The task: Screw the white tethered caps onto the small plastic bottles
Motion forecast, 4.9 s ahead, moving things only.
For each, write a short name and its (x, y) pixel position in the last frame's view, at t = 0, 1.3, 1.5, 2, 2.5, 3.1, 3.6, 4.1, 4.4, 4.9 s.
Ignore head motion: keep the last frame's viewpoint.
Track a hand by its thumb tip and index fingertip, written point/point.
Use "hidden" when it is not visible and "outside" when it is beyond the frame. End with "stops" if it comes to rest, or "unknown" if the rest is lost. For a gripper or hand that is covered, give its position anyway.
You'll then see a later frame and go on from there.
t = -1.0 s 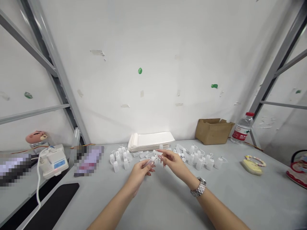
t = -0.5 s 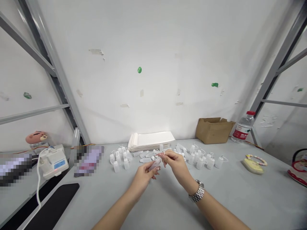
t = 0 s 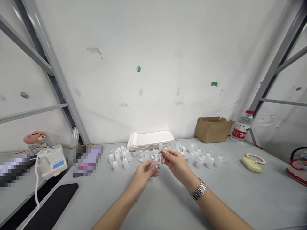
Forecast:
left hand: (160, 164)/(160, 162) (156, 162)/(155, 153) stops
right hand: (165, 151)/(161, 153) (165, 150)/(164, 158) (164, 151)/(163, 158) (164, 151)/(163, 158) (164, 150)/(163, 158) (164, 151)/(163, 157) (161, 151)/(163, 159) stops

